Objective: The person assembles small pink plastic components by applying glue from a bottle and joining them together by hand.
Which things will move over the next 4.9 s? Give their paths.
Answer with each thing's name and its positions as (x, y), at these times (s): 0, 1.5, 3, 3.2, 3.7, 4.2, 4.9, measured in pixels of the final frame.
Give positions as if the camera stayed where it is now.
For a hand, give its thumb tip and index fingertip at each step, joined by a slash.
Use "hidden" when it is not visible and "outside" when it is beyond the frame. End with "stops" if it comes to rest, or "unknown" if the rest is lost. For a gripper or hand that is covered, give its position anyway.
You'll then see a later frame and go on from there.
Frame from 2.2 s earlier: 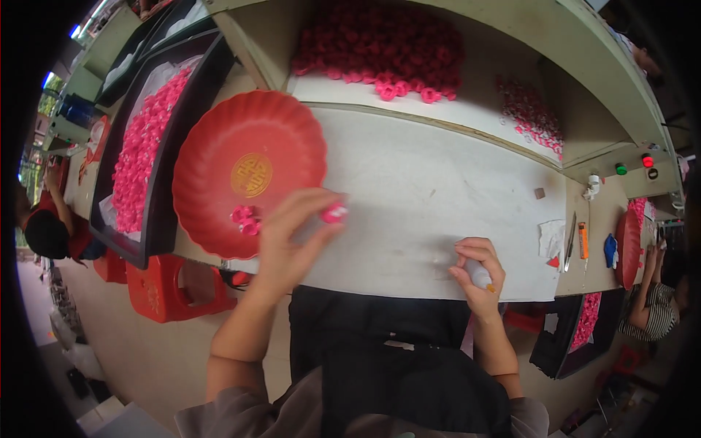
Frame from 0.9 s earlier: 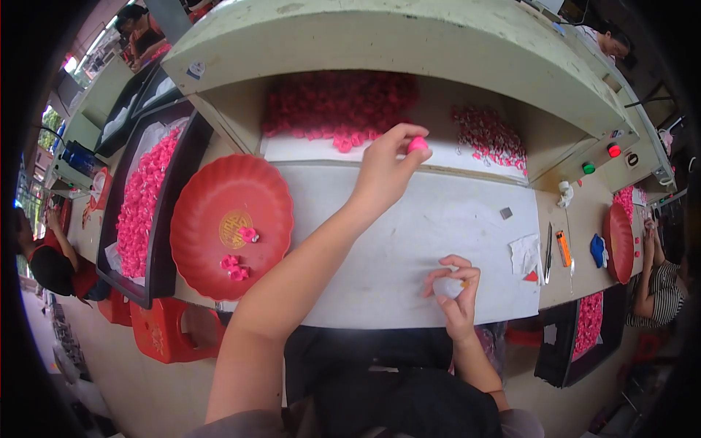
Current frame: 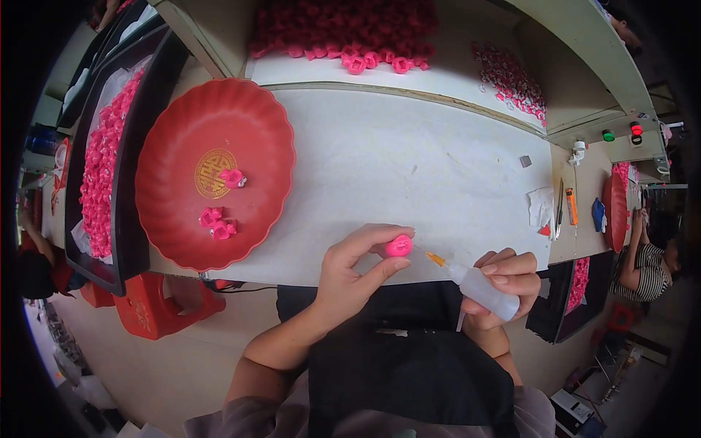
glue bottle with orange nozzle: (484, 291) (467, 300) (481, 66) (483, 61) (471, 234) (458, 252) (450, 263)
pink plastic toy body: (399, 246) (401, 247) (382, 222) (387, 227) (405, 238) (407, 244) (415, 249)
small pink and white eye piece: hidden hidden hidden hidden (431, 233) (417, 241) hidden
left hand: (405, 262)/(406, 232) (404, 261)/(408, 236) (388, 235)/(390, 210) (393, 239)/(394, 213) (411, 252)/(411, 226) (413, 257)/(414, 229) (416, 257)/(422, 246)
right hand: (456, 307)/(498, 282) (437, 315)/(478, 293) (482, 73)/(483, 55) (483, 68)/(485, 51) (432, 238)/(432, 226) (420, 249)/(421, 237) (414, 260)/(416, 234)

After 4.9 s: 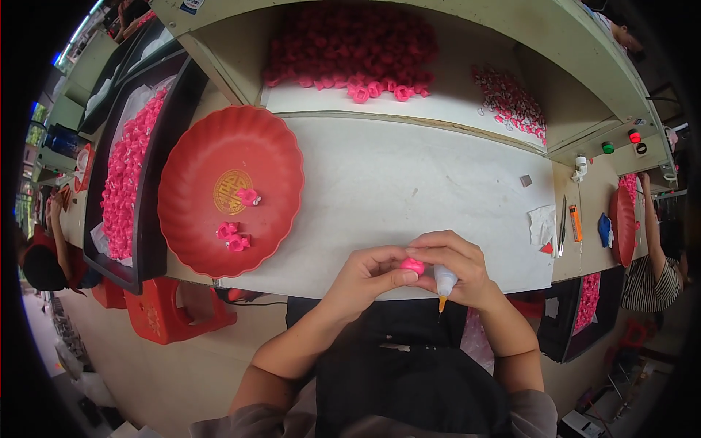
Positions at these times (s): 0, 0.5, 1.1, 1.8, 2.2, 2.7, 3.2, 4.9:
glue bottle with orange nozzle: (445, 279) (442, 280) (442, 277) (447, 256) (432, 255) (431, 246) (414, 242) (435, 264)
pink plastic toy body: (412, 266) (408, 268) (411, 267) (399, 268) (390, 258) (390, 243) (393, 245) (411, 239)
left hand: (413, 274)/(419, 263) (411, 276)/(414, 270) (413, 269)/(420, 262) (419, 256)/(425, 257) (407, 247)/(415, 247) (405, 237)/(413, 234) (388, 232)/(395, 229) (405, 258)/(413, 242)
right hand: (411, 277)/(412, 252) (407, 283)/(408, 258) (411, 276)/(412, 254) (413, 266)/(421, 240) (401, 263)/(407, 237) (400, 250)/(408, 226) (384, 247)/(391, 223) (402, 262)/(405, 234)

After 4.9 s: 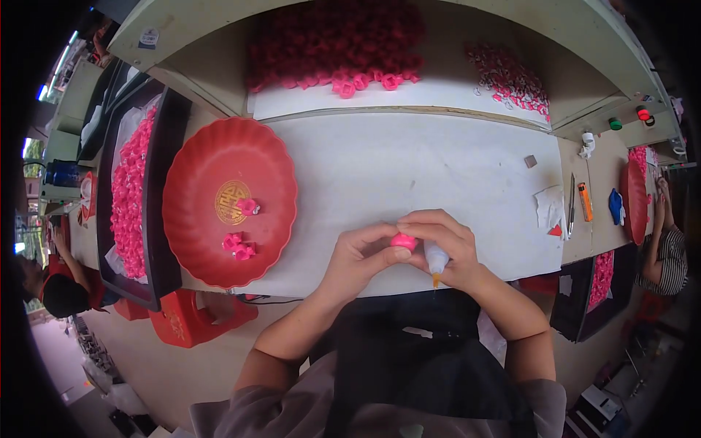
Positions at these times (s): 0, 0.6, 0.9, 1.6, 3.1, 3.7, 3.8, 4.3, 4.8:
glue bottle with orange nozzle: (436, 257) (454, 272) (459, 265) (456, 249) (481, 243) (492, 230) (501, 237) (521, 279) (497, 294)
pink plastic toy body: (403, 242) (410, 245) (421, 251) (433, 263) (259, 183) stops
pink plastic toy body: hidden hidden hidden hidden hidden (407, 163) (413, 191) (426, 243) (430, 246)
small pink and white eye piece: hidden (415, 240) (428, 246) hidden hidden hidden hidden hidden hidden
left hand: (405, 253)/(413, 236) (414, 260)/(415, 236) (422, 265)/(426, 242) (423, 270)/(435, 255) (410, 54)/(412, 39) (409, 161)/(416, 143) (414, 192)/(420, 170) (429, 257)/(435, 229) (434, 262)/(440, 233)
right hand: (403, 256)/(403, 229) (419, 267)/(426, 239) (427, 265)/(437, 236) (428, 275)/(425, 242) (455, 247)/(460, 228) (486, 244)/(491, 216) (494, 247)/(500, 221) (510, 296)/(534, 264) (464, 314)/(509, 289)

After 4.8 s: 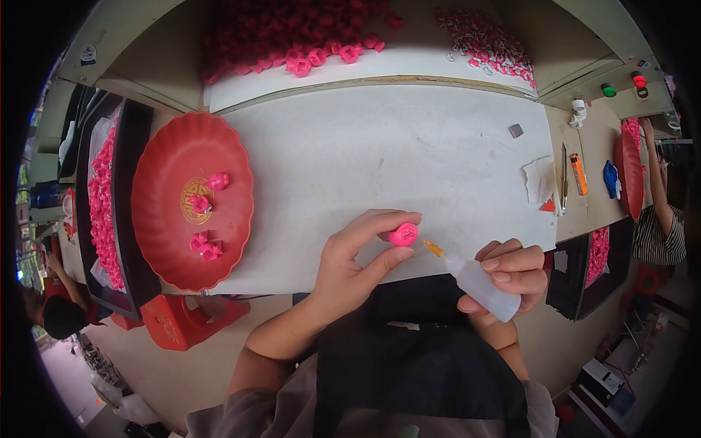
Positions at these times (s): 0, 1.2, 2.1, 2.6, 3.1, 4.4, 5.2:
glue bottle with orange nozzle: (482, 287) (470, 297) (473, 57) (463, 64) (498, 222) (462, 278) (445, 265)
pink plastic toy body: (403, 234) (404, 236) (367, 211) (374, 216) (404, 233) (421, 262) (411, 249)
small pink and white eye piece: hidden hidden hidden (443, 62) (452, 209) hidden hidden
left hand: (410, 251)/(414, 219) (406, 252)/(414, 223) (371, 226)/(375, 198) (380, 229)/(386, 204) (406, 251)/(413, 219) (424, 270)/(435, 254) (414, 256)/(425, 241)
right hand: (445, 310)/(496, 281) (432, 317)/(481, 295) (471, 62)/(466, 44) (451, 67)/(450, 57) (453, 210)/(451, 198) (426, 268)/(421, 242) (423, 256)/(409, 235)

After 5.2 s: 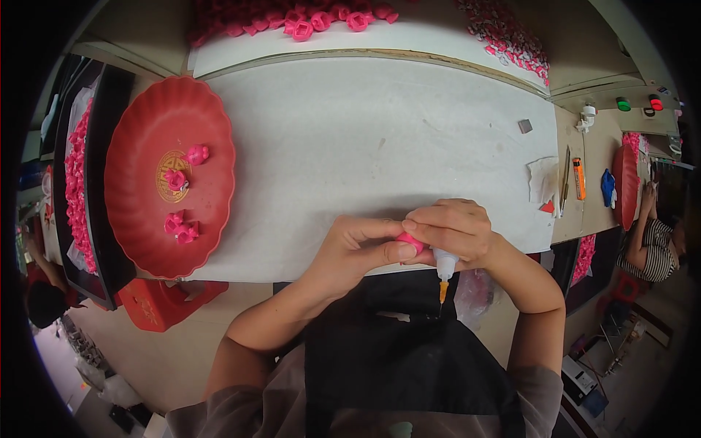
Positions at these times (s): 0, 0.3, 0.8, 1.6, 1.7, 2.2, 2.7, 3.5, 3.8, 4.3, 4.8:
glue bottle with orange nozzle: (445, 262) (443, 261) (443, 261) (440, 261) (440, 261) (440, 261) (446, 253) (473, 239) (465, 234) (486, 219) (502, 244)
pink plastic toy body: (411, 243) (409, 242) (407, 242) (405, 242) (405, 242) (406, 242) (408, 238) (213, 196) (161, 185) stops
pink plastic toy body: outside outside outside outside outside outside outside outside (424, 15) (455, 72) (403, 220)
left hand: (413, 250)/(425, 234) (411, 246)/(423, 231) (409, 248)/(421, 237) (409, 249)/(421, 234) (409, 250)/(422, 235) (409, 248)/(422, 240) (409, 253)/(417, 233) (223, 162)/(204, 125) outside (457, 74)/(452, 66) (400, 233)/(414, 207)
right hand: (420, 248)/(409, 226) (423, 252)/(407, 225) (423, 251)/(406, 227) (421, 247)/(404, 225) (421, 249)/(404, 225) (417, 254)/(405, 226) (402, 252)/(408, 217) (438, 224)/(454, 202) (432, 221)/(446, 201) (464, 221)/(491, 198) (486, 253)/(502, 225)

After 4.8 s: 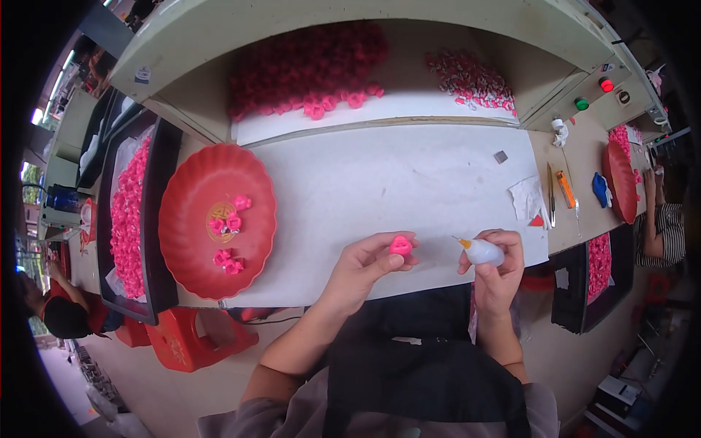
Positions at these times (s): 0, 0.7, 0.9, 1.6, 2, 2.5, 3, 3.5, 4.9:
glue bottle with orange nozzle: (483, 253) (470, 289) (468, 287) (465, 293) (458, 293) (506, 223) (448, 85) (451, 86) (447, 269)
pink plastic toy body: (401, 246) (400, 253) (400, 253) (399, 253) (400, 255) (372, 235) (376, 232) (381, 238) (408, 260)
left hand: (399, 257)/(409, 238) (405, 269)/(410, 243) (405, 269)/(410, 243) (402, 267)/(407, 241) (404, 269)/(408, 243) (377, 250)/(377, 224) (379, 245)/(380, 221) (388, 250)/(390, 225) (410, 270)/(418, 253)
right hand: (471, 263)/(481, 239) (437, 309)/(475, 279) (434, 307)/(472, 278) (432, 314)/(469, 287) (426, 313)/(462, 285) (480, 229)/(504, 207) (443, 93)/(449, 84) (446, 94)/(447, 84) (413, 273)/(409, 247)

